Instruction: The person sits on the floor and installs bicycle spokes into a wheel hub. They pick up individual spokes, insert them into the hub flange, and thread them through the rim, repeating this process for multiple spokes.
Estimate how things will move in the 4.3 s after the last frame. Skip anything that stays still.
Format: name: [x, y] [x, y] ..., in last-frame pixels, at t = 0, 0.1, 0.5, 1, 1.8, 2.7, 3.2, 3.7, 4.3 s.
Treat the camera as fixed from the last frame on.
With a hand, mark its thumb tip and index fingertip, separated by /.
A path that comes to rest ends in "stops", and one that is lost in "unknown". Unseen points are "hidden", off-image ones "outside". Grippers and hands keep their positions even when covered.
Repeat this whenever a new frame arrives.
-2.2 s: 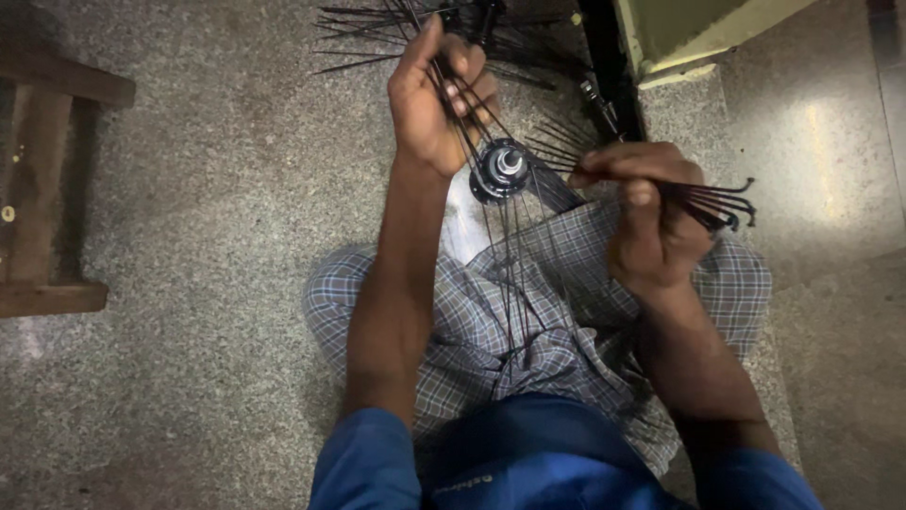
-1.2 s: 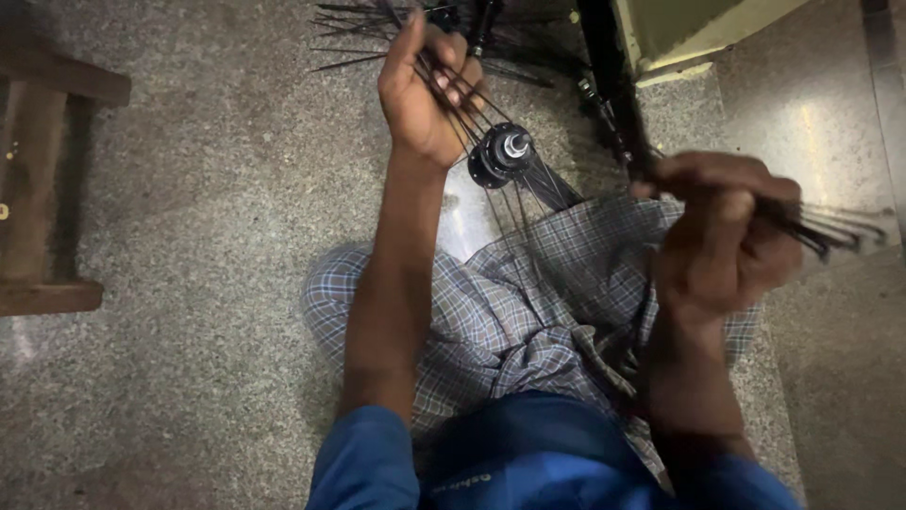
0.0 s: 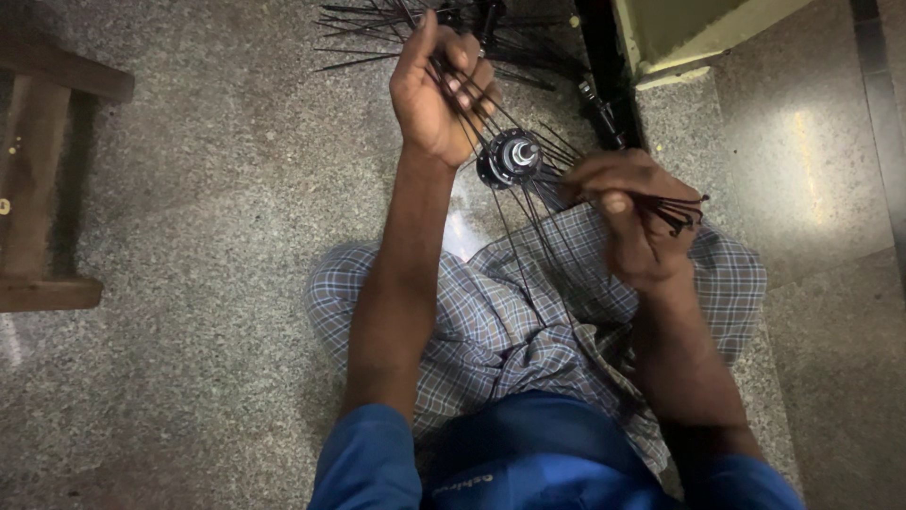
black wheel hub with spokes: [511, 157] [510, 157] [511, 157] [513, 145] [528, 118] [530, 117] [531, 118] [526, 113] [525, 113]
bunch of black spokes: [630, 195] [629, 197] [619, 194] [612, 171] [629, 205] [649, 188] [616, 162] [626, 186] [620, 185]
left hand: [418, 17]/[452, 68] [418, 16]/[452, 69] [419, 15]/[453, 67] [409, 19]/[443, 61] [397, 55]/[432, 81] [400, 57]/[437, 85] [406, 61]/[439, 83] [388, 52]/[426, 80] [387, 53]/[425, 80]
right hand: [613, 190]/[588, 184] [609, 194]/[586, 188] [598, 192]/[579, 186] [601, 179]/[586, 168] [618, 201]/[605, 190] [641, 187]/[623, 177] [596, 151]/[580, 152] [617, 181]/[590, 179] [605, 178]/[587, 166]

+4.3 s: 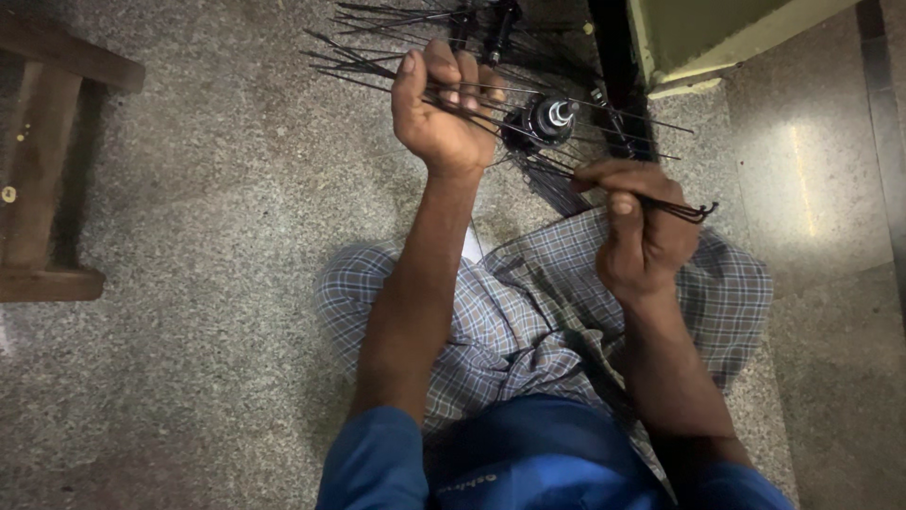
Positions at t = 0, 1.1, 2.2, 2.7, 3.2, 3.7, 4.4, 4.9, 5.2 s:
black wheel hub with spokes: [542, 122] [542, 125] [546, 138] [544, 135] [544, 135] [546, 132] [555, 140] [555, 142] [544, 140]
bunch of black spokes: [637, 197] [634, 197] [634, 210] [630, 207] [626, 204] [584, 219] [628, 226] [581, 196] [628, 232]
left hand: [407, 56]/[443, 85] [414, 61]/[450, 91] [420, 66]/[452, 97] [420, 66]/[453, 95] [417, 64]/[453, 96] [422, 63]/[453, 90] [435, 81]/[471, 103] [439, 80]/[470, 104] [420, 60]/[452, 91]
right hand: [623, 189]/[605, 177] [618, 189]/[599, 180] [609, 199]/[600, 190] [605, 193]/[592, 190] [597, 184]/[586, 183] [557, 219]/[553, 213] [612, 213]/[603, 206] [556, 189]/[568, 175] [594, 227]/[575, 223]

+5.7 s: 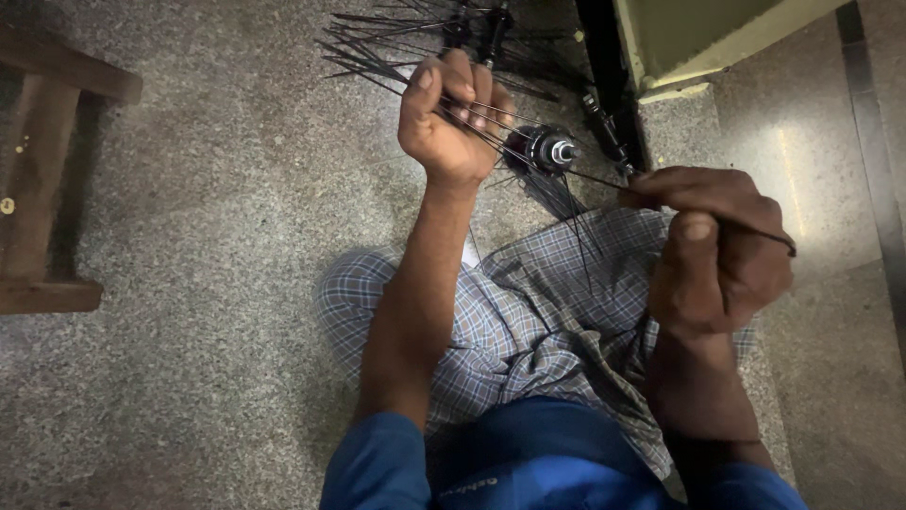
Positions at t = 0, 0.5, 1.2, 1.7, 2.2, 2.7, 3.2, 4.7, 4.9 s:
black wheel hub with spokes: [542, 150] [544, 156] [544, 155] [545, 155] [543, 158] [507, 144] [502, 158] [516, 170] [517, 173]
bunch of black spokes: [679, 205] [691, 189] [695, 162] [701, 174] [657, 156] hidden hidden hidden hidden
small bunch of black spokes: hidden hidden hidden hidden hidden hidden hidden [705, 242] [686, 218]
left hand: [429, 74]/[457, 100] [445, 86]/[466, 110] [440, 85]/[463, 110] [434, 64]/[462, 103] [432, 59]/[463, 100] [495, 101]/[461, 139] [370, 48]/[423, 92] [395, 51]/[443, 98] [401, 50]/[449, 98]
right hand: [708, 213]/[683, 196] [705, 184]/[677, 175] [706, 154]/[685, 142] [726, 168]/[700, 161] [662, 151]/[658, 146] [563, 208]/[564, 182] [568, 178]/[568, 175] [684, 240]/[661, 217] [639, 200]/[621, 192]

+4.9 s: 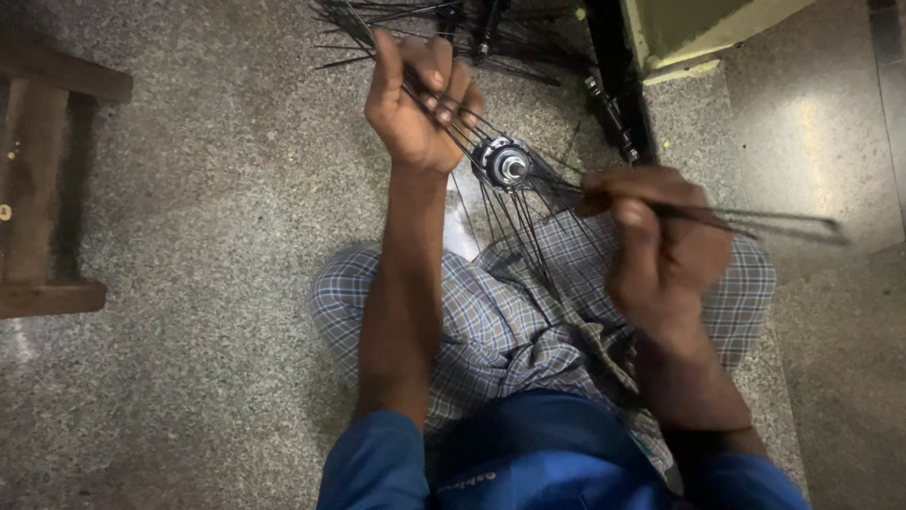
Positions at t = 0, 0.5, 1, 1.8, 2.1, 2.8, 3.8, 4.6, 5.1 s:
black wheel hub with spokes: [503, 163] [505, 164] [505, 161] [509, 168] [515, 169] [531, 166] [542, 168] [543, 170] [537, 174]
small bunch of black spokes: [672, 211] [605, 185] [704, 219] [756, 232] [684, 252] [617, 246] [592, 184] [591, 198] [596, 202]
left hand: [374, 39]/[428, 88] [379, 34]/[431, 85] [376, 36]/[429, 82] [387, 35]/[438, 89] [400, 38]/[448, 91] [409, 46]/[456, 92] [428, 57]/[471, 101] [444, 59]/[484, 106] [438, 57]/[477, 104]
right hand: [622, 193]/[605, 184] [563, 190]/[569, 178] [688, 215]/[645, 196] [763, 237]/[722, 238] [664, 242]/[661, 256] [604, 244]/[598, 227] [566, 189]/[568, 179] [564, 198]/[569, 188] [573, 206]/[587, 196]

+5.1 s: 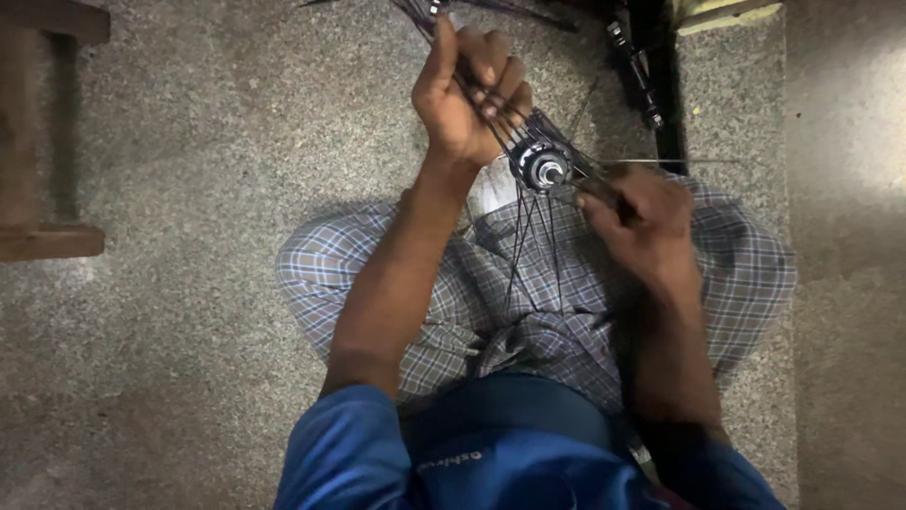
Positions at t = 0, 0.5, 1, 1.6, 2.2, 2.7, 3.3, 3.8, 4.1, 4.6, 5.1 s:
small bunch of black spokes: [609, 197] [604, 201] [608, 196] [607, 197] [610, 209] [607, 203] [618, 186] [680, 175] [694, 141] hidden hidden
left hand: [434, 22]/[478, 80] [440, 16]/[482, 78] [442, 17]/[486, 77] [447, 20]/[490, 78] [443, 23]/[488, 85] [455, 23]/[491, 81] [442, 16]/[481, 73] [436, 18]/[477, 76] [434, 20]/[478, 78] [429, 13]/[474, 78] [430, 11]/[474, 68]
right hand: [582, 199]/[600, 190] [572, 205]/[580, 203] [573, 200]/[580, 191] [572, 199]/[578, 194] [570, 203]/[576, 200] [573, 203]/[579, 196] [604, 181]/[580, 175] [673, 162]/[632, 161] [687, 140]/[656, 139] [618, 147]/[615, 139] [585, 161]/[592, 164]

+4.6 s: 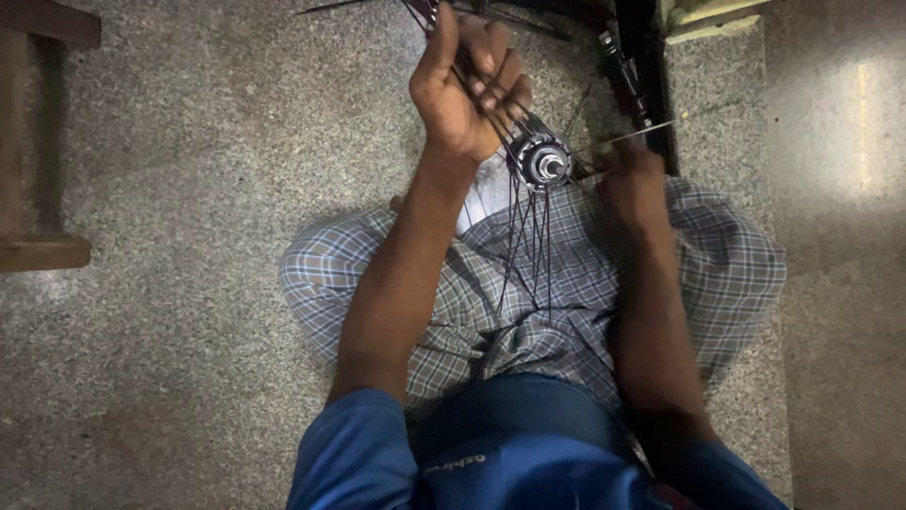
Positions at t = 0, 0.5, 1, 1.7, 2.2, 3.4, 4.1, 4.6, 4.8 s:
single black spoke: hidden hidden hidden [655, 156] [808, 169] [587, 228] [570, 213] [568, 210] [570, 205]
left hand: [438, 8]/[480, 73] [438, 8]/[480, 63] [438, 10]/[479, 66] [430, 6]/[475, 63] [428, 11]/[471, 68] [411, 12]/[456, 68] [419, 22]/[464, 78] [425, 19]/[470, 78] [433, 18]/[472, 77]
right hand: [609, 147]/[606, 140] [577, 162]/[583, 165] [575, 163]/[578, 158] [636, 145]/[635, 142] [794, 174]/[789, 155] [571, 221]/[570, 212] [557, 204]/[555, 190] [555, 200]/[554, 186] [556, 196]/[560, 183]

